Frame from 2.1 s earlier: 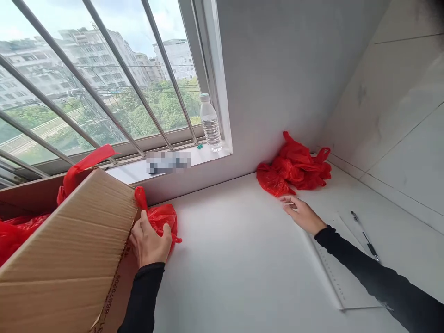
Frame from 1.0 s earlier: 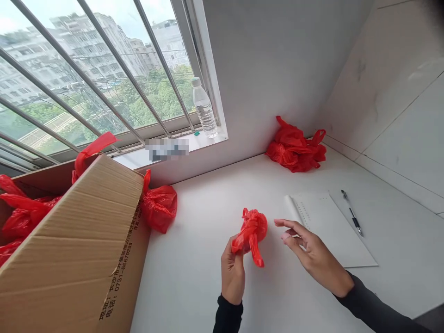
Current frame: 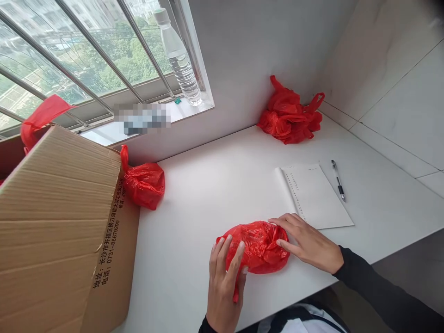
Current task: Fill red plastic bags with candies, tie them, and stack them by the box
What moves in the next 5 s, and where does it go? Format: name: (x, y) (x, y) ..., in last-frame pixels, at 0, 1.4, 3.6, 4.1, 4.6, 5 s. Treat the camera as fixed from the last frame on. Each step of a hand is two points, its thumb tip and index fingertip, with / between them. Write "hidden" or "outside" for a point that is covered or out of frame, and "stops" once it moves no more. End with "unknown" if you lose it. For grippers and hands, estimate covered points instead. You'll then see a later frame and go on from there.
red plastic bag: (255, 247) (249, 232) (150, 177) (158, 176) stops
red plastic bag: hidden hidden hidden (273, 125) (255, 140) (249, 213)
left hand: (236, 268)/(243, 245) (225, 244)/(227, 256) (158, 173)/(145, 167) unknown
right hand: (280, 238)/(268, 225) (265, 206)/(263, 209) unknown

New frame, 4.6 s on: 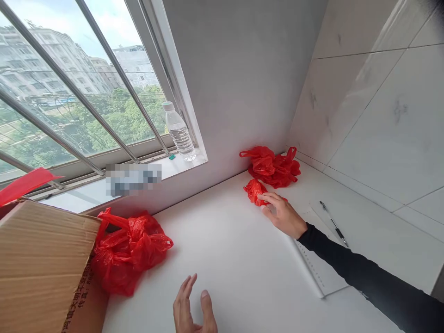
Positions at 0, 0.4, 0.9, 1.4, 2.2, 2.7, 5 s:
red plastic bag: (256, 192) (268, 286) (282, 306) (281, 315) (290, 325) outside outside
left hand: (204, 290)/(197, 276) (248, 292)/(247, 266) (257, 321)/(259, 311) outside/(238, 311) outside outside outside
right hand: (263, 206)/(256, 199) (295, 308)/(294, 299) (313, 287)/(311, 290) (314, 296)/(306, 283) (333, 306)/(329, 307) outside (302, 321)/(293, 327)

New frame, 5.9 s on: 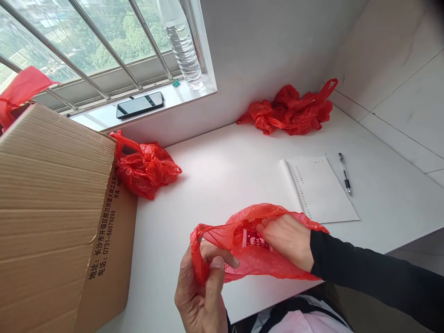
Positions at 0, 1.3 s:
right hand: (276, 240)/(273, 244) (276, 246)/(257, 236)

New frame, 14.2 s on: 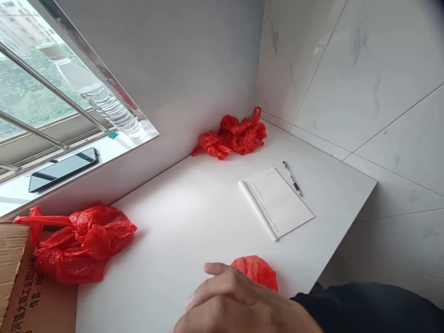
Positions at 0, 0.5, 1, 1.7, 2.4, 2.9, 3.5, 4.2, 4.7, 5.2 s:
red plastic bag: hidden (210, 312) outside (206, 288) (112, 229) (137, 217) stops
red plastic bag: (214, 145) (214, 145) (214, 145) (214, 145) (214, 145) (214, 145) (214, 145) (206, 196) (218, 271) (229, 287)

